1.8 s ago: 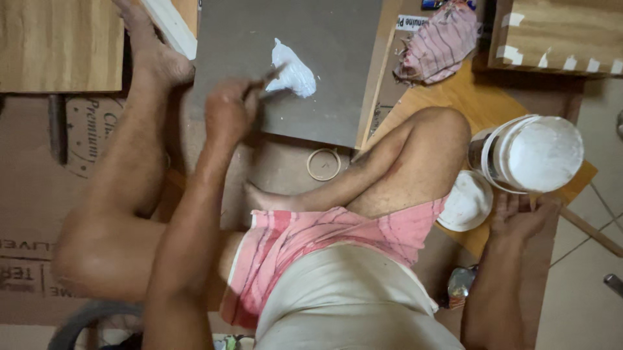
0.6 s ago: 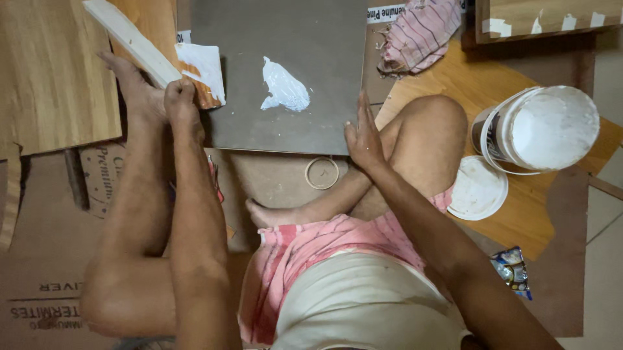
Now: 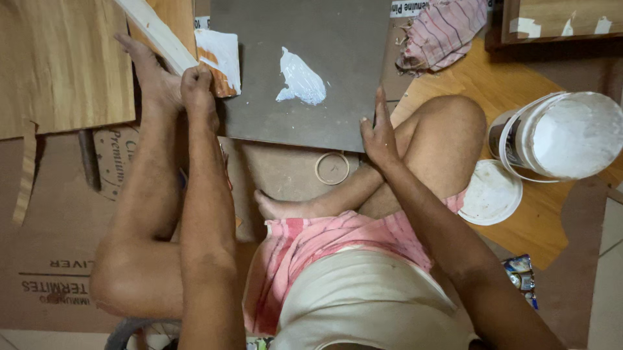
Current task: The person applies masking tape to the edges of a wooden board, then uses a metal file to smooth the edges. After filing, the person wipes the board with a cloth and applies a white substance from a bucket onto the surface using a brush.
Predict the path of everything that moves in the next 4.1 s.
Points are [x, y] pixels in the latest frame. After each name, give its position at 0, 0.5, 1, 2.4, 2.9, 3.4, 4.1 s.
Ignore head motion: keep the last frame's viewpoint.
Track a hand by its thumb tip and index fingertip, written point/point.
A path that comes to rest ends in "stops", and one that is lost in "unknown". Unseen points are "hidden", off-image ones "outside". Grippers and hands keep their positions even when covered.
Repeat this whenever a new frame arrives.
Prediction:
grey wooden board: [300, 58] [304, 61] [300, 63] [308, 76] [310, 85] [310, 77] [315, 82]
flat glue spreader: [219, 61] [250, 53] [289, 39] [315, 134] [294, 82] [320, 49] [262, 79]
left hand: [207, 70]/[210, 73] [231, 68]/[229, 65] [279, 55]/[280, 48] [283, 128]/[291, 120] [270, 84]/[278, 83] [295, 58]/[303, 53] [241, 88]/[243, 83]
right hand: [364, 120]/[383, 89] [356, 120]/[385, 88] [356, 114]/[386, 79] stops

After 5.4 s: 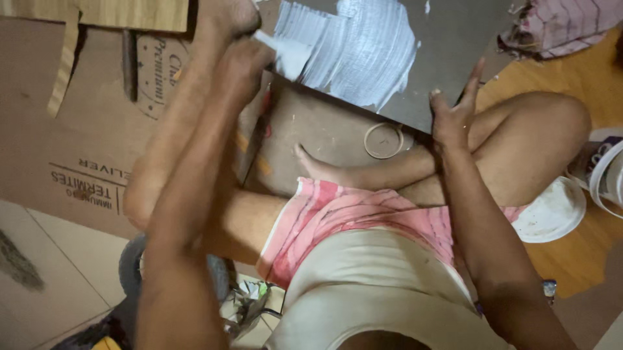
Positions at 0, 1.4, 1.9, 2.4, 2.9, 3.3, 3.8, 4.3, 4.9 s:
grey wooden board: [380, 41] [386, 40] [380, 45] [373, 39] [370, 43] [370, 41] [373, 34] [371, 40] [376, 26]
flat glue spreader: [285, 53] [291, 25] [425, 103] [426, 93] [419, 101] [449, 141] [408, 155] [424, 164] [392, 77]
left hand: [261, 67]/[272, 63] [293, 62]/[295, 51] [403, 120]/[405, 114] [397, 106]/[405, 99] [388, 128]/[398, 119] [421, 153]/[432, 144] [392, 162]/[400, 153] [400, 164]/[411, 156] [366, 87]/[370, 77]
right hand: [436, 98]/[484, 63] [432, 96]/[482, 60] [431, 98]/[481, 63] [455, 70]/[466, 48] [453, 69]/[461, 46] [450, 72]/[461, 49] [449, 65]/[461, 41] [447, 68]/[458, 44] [453, 59]/[464, 40]

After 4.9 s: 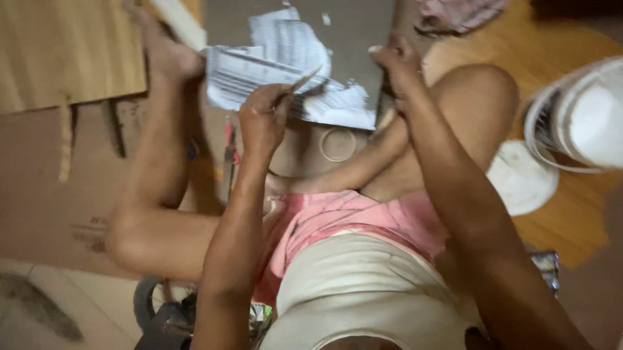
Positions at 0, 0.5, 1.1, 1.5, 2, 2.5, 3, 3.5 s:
grey wooden board: [300, 41] [301, 44] [306, 44] [314, 33] [316, 26] [317, 30] [325, 34] [327, 39]
flat glue spreader: [305, 81] [251, 40] [216, 36] [294, 22] outside outside [253, 76] [249, 16]
left hand: [285, 94]/[284, 85] [243, 65]/[241, 59] [227, 59]/[227, 57] [284, 60]/[284, 40] [240, 10]/[246, 3] outside [231, 90]/[240, 85] [225, 20]/[231, 16]
right hand: [375, 53]/[384, 34] [387, 44]/[394, 25] [386, 46]/[390, 29] [389, 52]/[405, 30] [391, 51]/[409, 32] [391, 57]/[402, 32] [395, 55]/[409, 31] [398, 54]/[410, 31]

